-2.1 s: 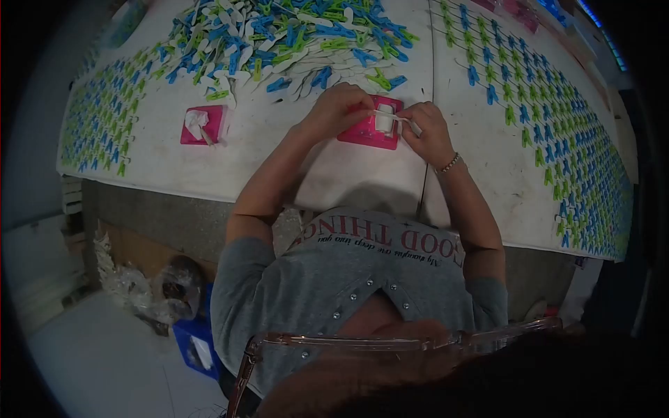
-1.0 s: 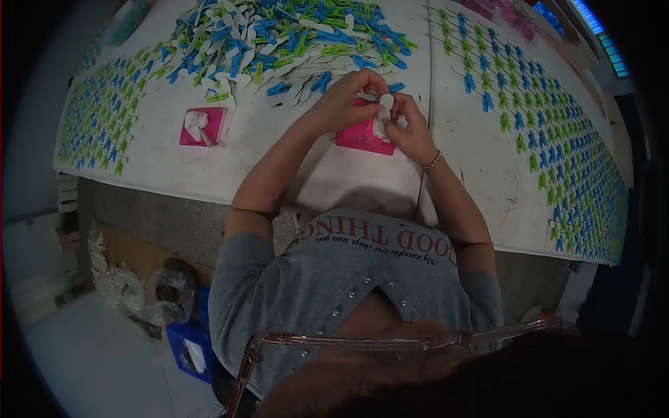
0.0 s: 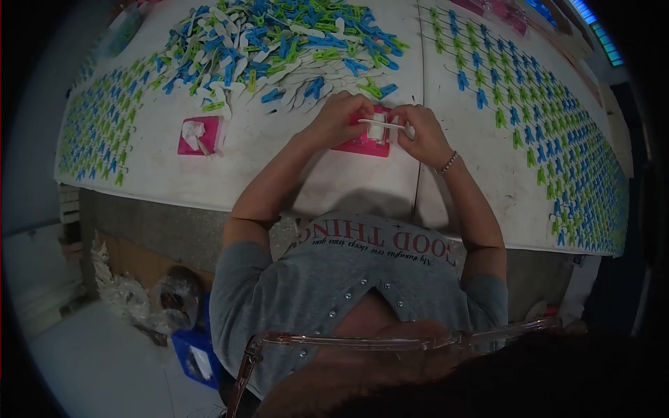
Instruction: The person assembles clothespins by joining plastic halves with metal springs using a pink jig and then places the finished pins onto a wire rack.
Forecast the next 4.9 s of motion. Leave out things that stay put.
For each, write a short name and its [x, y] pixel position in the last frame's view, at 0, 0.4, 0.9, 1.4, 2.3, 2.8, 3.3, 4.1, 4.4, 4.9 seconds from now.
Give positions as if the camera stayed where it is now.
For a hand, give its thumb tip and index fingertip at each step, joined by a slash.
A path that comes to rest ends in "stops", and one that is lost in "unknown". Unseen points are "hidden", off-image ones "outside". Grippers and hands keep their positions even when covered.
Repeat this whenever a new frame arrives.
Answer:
blue clothespin: [387, 90] [387, 90] [391, 97] [420, 103] [447, 132] [450, 136] [448, 131] [431, 145] [431, 147] [440, 91]
flat white oblong piece: [382, 124] [403, 121] [366, 115] [356, 128] [371, 128] [345, 119] [380, 119] [401, 138] [397, 137] [424, 79]
left hand: [366, 127]/[368, 115] [389, 131]/[393, 119] [362, 131]/[356, 115] [357, 144]/[348, 126] [371, 149]/[366, 126] [350, 135]/[339, 114] [379, 136]/[373, 114] [403, 151]/[399, 122] [399, 152]/[397, 122] [325, 105]/[315, 87]
right hand: [403, 133]/[395, 115] [421, 122]/[410, 99] [395, 105]/[390, 90] [405, 108]/[412, 99] [440, 139]/[456, 129] [464, 98]/[476, 82] [441, 142]/[451, 130] [436, 155]/[441, 136] [437, 152]/[436, 136] [442, 95]/[442, 97]

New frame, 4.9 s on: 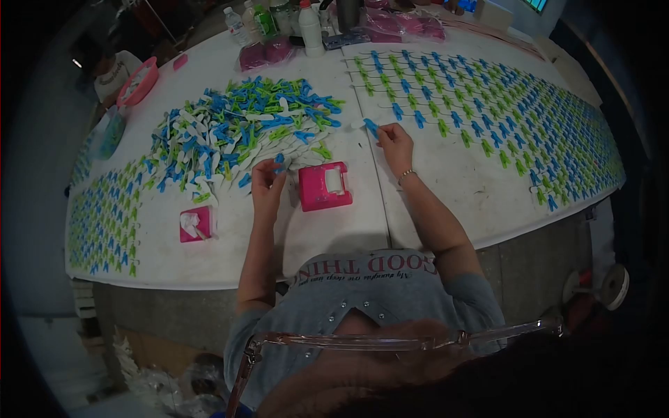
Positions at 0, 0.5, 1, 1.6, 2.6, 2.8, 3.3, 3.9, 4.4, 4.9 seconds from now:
blue clothespin: [371, 127] [375, 104] stops
flat white oblong piece: hidden hidden hidden hidden [315, 171] [322, 176] [336, 172] [326, 164] [322, 174] [334, 176]
left hand: [284, 174]/[272, 161] [274, 174]/[268, 168] [276, 174]/[271, 170] [272, 173]/[272, 169] [307, 169]/[306, 163] [309, 181]/[307, 176] [323, 182]/[319, 178] [323, 177]/[318, 168] [310, 180]/[308, 167] [321, 184]/[319, 171]
right hand: [379, 130]/[379, 132] [377, 106]/[378, 106] [367, 108]/[373, 105] [326, 134]/[324, 133] [331, 176]/[327, 170] [339, 177]/[333, 172] [350, 170]/[342, 162] [333, 176]/[328, 153] [339, 180]/[333, 165] [350, 178]/[342, 164]

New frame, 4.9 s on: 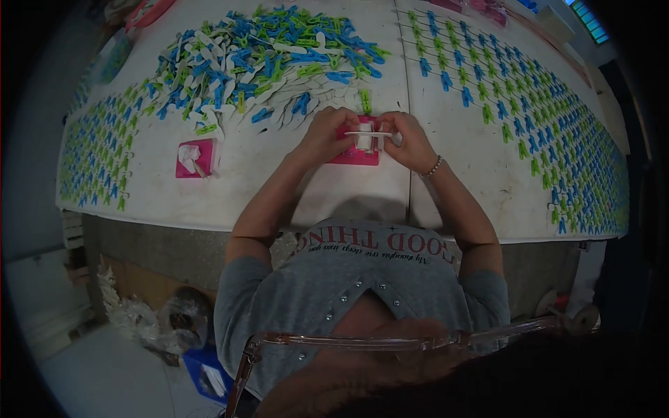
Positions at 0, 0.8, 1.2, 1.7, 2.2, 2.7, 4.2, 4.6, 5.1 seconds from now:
green clothespin: [365, 100] [367, 94] [427, 118] [419, 153] [434, 175] [543, 209] [548, 203] stops
flat white oblong piece: [369, 134] [338, 126] [363, 129] [390, 150] [408, 155] [536, 198] hidden hidden hidden
left hand: [352, 139]/[354, 124] [344, 143]/[334, 121] [366, 143]/[358, 120] [391, 159]/[389, 126] [401, 169]/[409, 139] [418, 209]/[426, 193] [285, 96]/[284, 90] [298, 76]/[297, 72] [327, 98]/[330, 83]
right hand: [386, 140]/[382, 123] [361, 99]/[370, 94] [432, 120]/[430, 107] [424, 163]/[426, 146] [439, 168]/[437, 163] [543, 215]/[544, 214] [414, 137]/[415, 132] [401, 122]/[402, 121] [365, 121]/[361, 112]

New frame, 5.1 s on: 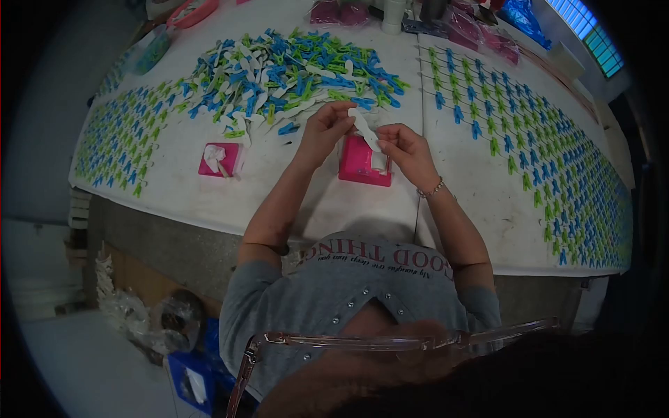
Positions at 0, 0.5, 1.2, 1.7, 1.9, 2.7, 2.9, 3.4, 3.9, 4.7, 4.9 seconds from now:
flat white oblong piece: [364, 127] [368, 142] [379, 155] [394, 150] [395, 141] [375, 149] [382, 156] [395, 155] [370, 137] [384, 155] [393, 161]
left hand: [351, 116]/[354, 104] [360, 135]/[358, 131] [363, 154]/[363, 149] [379, 155]/[377, 152] [382, 155]/[379, 151] [365, 151]/[368, 135] [369, 158]/[372, 146] [381, 162]/[383, 149] [369, 153]/[363, 136] [383, 166]/[379, 140] [394, 173]/[390, 146]
right hand: [381, 141]/[379, 133] [384, 153]/[381, 144] [397, 162]/[393, 156] [409, 149]/[405, 138] [397, 148]/[399, 125] [388, 160]/[386, 144] [396, 166]/[393, 148] [412, 159]/[406, 139] [393, 119]/[399, 108] [426, 169]/[432, 155] [427, 176]/[436, 160]

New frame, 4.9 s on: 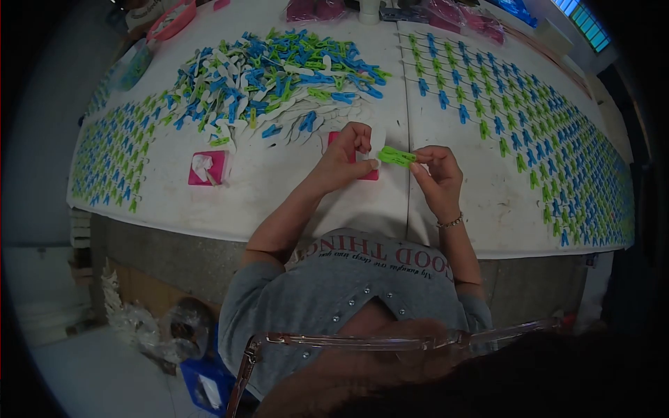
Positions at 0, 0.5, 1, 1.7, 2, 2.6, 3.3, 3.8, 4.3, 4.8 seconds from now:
green clothespin: [396, 157] [416, 173] [534, 236] [555, 241] [555, 239] [553, 237] [549, 236] stops
flat white oblong piece: [374, 155] [389, 153] [522, 219] [543, 229] [542, 229] [541, 229] hidden hidden hidden hidden
left hand: [376, 167]/[370, 139] [381, 174]/[381, 147] [420, 225]/[436, 205] [425, 219]/[435, 210] [424, 220]/[434, 212] [424, 219]/[434, 211] [426, 216]/[430, 210] [330, 161]/[329, 155] [332, 126]/[340, 120] [337, 113]/[337, 98]
right hand: [410, 167]/[419, 150] [422, 170]/[417, 167] [527, 241]/[529, 239] [550, 245]/[552, 244] [550, 244]/[552, 244] [550, 243]/[551, 241] [547, 226]/[552, 222] [427, 162]/[428, 156] [388, 131]/[387, 128] [379, 129]/[376, 123]

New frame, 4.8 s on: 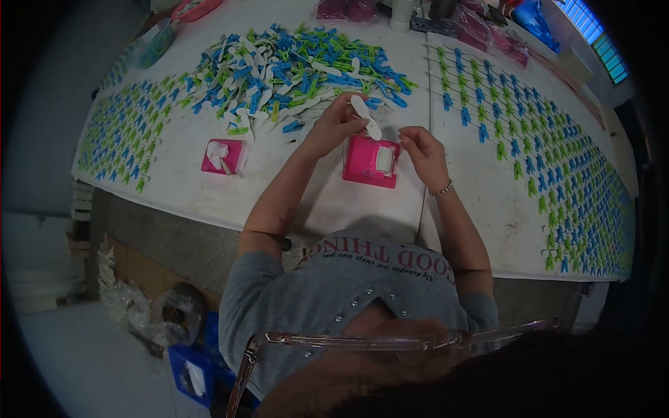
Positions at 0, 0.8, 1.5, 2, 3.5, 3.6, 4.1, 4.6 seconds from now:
blue clothespin: [372, 102] [372, 102] [372, 102] [372, 102] [372, 102] [372, 102] [374, 102] [413, 172]
flat white oblong piece: [366, 117] [371, 147] [391, 157] [395, 145] [402, 154] [399, 144] [345, 154] [387, 165]
left hand: [364, 119]/[366, 104] [363, 143]/[364, 138] [372, 156]/[370, 152] [386, 159]/[382, 154] [393, 163]/[396, 152] [388, 158]/[390, 145] [347, 169]/[339, 151] [384, 176]/[382, 155]
right hand: [403, 139]/[401, 133] [386, 156]/[385, 147] [405, 164]/[402, 156] [394, 158]/[396, 134] [415, 158]/[410, 136] [411, 148]/[410, 127] [385, 109]/[388, 107] [426, 186]/[434, 178]

